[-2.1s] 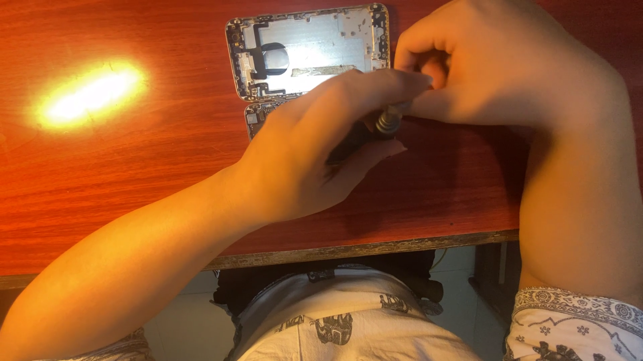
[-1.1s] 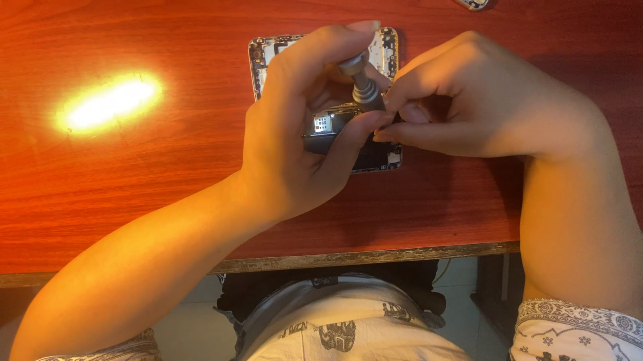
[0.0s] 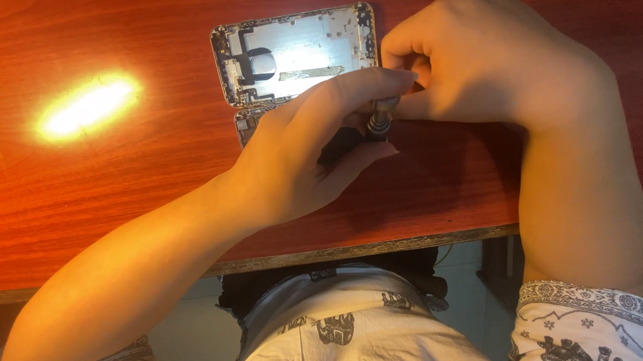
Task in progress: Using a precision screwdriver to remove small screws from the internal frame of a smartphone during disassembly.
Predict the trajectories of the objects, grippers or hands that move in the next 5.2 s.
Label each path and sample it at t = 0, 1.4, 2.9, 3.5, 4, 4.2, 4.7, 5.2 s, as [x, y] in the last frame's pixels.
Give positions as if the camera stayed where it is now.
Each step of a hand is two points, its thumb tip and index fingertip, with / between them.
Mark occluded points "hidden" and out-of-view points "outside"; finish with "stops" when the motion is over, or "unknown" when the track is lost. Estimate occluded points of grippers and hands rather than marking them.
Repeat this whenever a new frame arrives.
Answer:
precision screwdriver: [379, 123] [369, 122] [365, 113] [377, 122] [382, 126] [384, 138] [390, 175] [390, 182]
left hand: [385, 141]/[393, 83] [378, 134]/[379, 83] [373, 131]/[376, 68] [379, 139]/[392, 80] [387, 143]/[401, 91] [423, 166]/[430, 163] [424, 184]/[434, 202] [427, 199]/[438, 215]
right hand: [398, 106]/[435, 97] [389, 104]/[429, 104] [384, 101]/[422, 92] [393, 110]/[434, 93] [403, 114]/[430, 97] [392, 109]/[433, 100] [414, 104]/[425, 94] [430, 100]/[423, 93]

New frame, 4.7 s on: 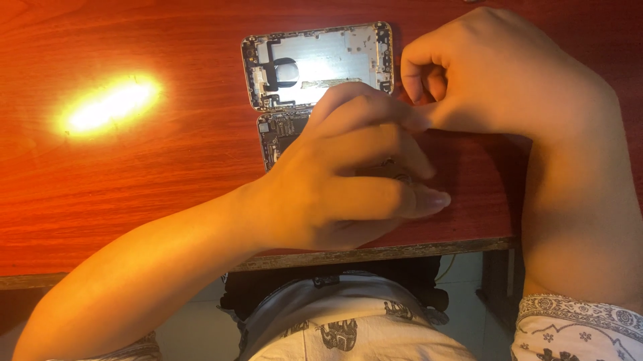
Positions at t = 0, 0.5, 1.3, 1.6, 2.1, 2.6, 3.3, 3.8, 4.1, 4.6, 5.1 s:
precision screwdriver: [400, 178] [399, 185] hidden hidden [355, 76] [322, 27] [338, 49] [336, 52] [339, 54] [337, 53] [341, 62]
left hand: [431, 188]/[440, 205] [434, 202]/[443, 217] [408, 156]/[420, 199] [422, 176]/[425, 202] [357, 96]/[335, 31] [330, 50]/[310, 5] [347, 68]/[323, 4] [349, 72]/outside [349, 74]/outside [349, 73]/outside [352, 80]/[326, 5]
right hand: [422, 117]/[433, 109] [437, 114]/[430, 107] [421, 114]/[429, 111] [433, 113]/[429, 111] [391, 120]/[432, 107] [377, 91]/[394, 79] [354, 95]/[357, 85] [354, 96]/[364, 87] [355, 96]/[369, 89] [357, 98]/[362, 90] [378, 98]/[380, 69]

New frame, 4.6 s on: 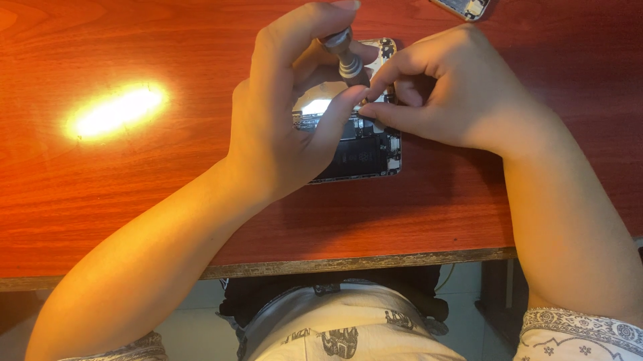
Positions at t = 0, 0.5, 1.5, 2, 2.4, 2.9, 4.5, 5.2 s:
precision screwdriver: [351, 67] [354, 76] [390, 117] [396, 127] hidden hidden [346, 85] [379, 129]
left hand: [360, 86]/[337, 16] [363, 93]/[343, 24] [390, 134]/[404, 79] [389, 139]/[414, 98] [427, 143]/[433, 169] [430, 135]/[437, 176] [355, 99]/[323, 45] [380, 137]/[379, 90]
right hand: [365, 110]/[370, 102] [385, 110]/[387, 82] [402, 126]/[441, 126] [406, 122]/[459, 115] [412, 129]/[433, 130] [400, 128]/[446, 123] outside outside

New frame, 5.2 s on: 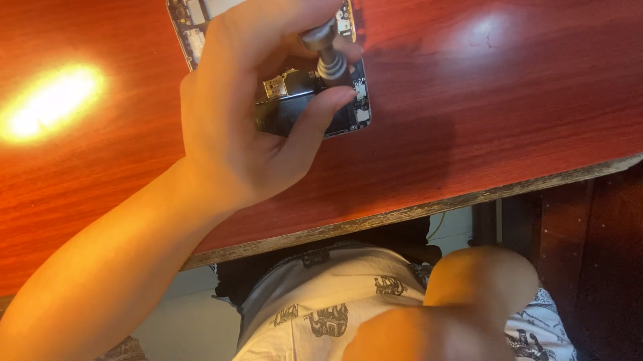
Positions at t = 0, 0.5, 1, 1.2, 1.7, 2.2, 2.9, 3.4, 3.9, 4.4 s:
precision screwdriver: [333, 66] [383, 124] [292, 31] [283, 13] outside outside outside [303, 12] [302, 15] [342, 77]
left hand: [337, 78]/[322, 10] [383, 144]/[402, 96] [334, 63]/outside [271, 2]/outside outside outside [299, 9]/outside [315, 11]/outside [310, 28]/outside [363, 99]/[348, 27]
right hand: outside outside [330, 343]/[333, 334] [393, 124]/[390, 124] [322, 37]/[324, 7] [312, 44]/[325, 27] [313, 65]/[337, 63] [329, 66]/[360, 72] [331, 82]/[331, 62] [362, 75]/[401, 62]

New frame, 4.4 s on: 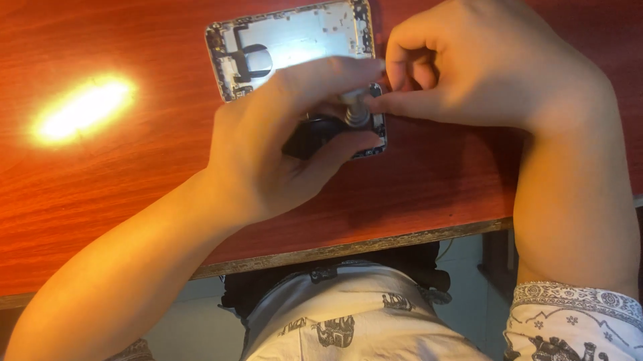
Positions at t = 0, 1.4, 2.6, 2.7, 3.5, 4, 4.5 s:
left hand: [375, 133]/[364, 73] [429, 188]/[425, 201] [383, 143]/[428, 128] [377, 142]/[432, 135] [393, 148]/[427, 126] [419, 158]/[426, 188] [427, 170]/[431, 199]
right hand: [376, 107]/[413, 97] [391, 110]/[418, 99] [386, 103]/[413, 98] [383, 107]/[414, 101] [387, 105]/[413, 96] [421, 98]/[417, 97] [387, 106]/[414, 94]

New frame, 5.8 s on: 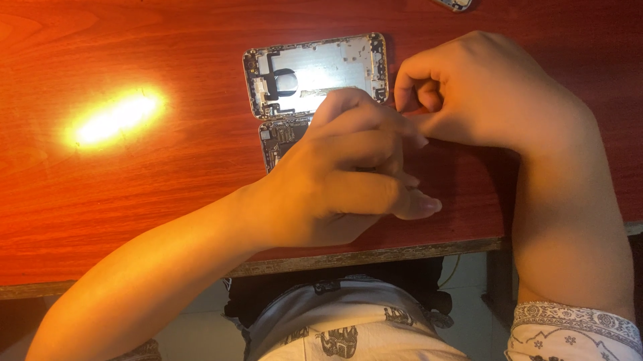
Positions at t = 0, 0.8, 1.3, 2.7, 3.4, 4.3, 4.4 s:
precision screwdriver: hidden [288, 66] [299, 82] hidden hidden [281, 75] [297, 88]
left hand: [420, 179]/[427, 213] [313, 96]/[243, 20] [314, 102]/[281, 43] [284, 130]/[348, 120] [288, 161]/[336, 109] [301, 96]/[232, 46] [310, 104]/[274, 49]
right hand: [404, 133]/[414, 116] [386, 133]/[414, 123] [383, 130]/[419, 120] [386, 126]/[414, 117] [381, 129]/[415, 118] [356, 104]/[364, 105] [379, 79]/[388, 83]

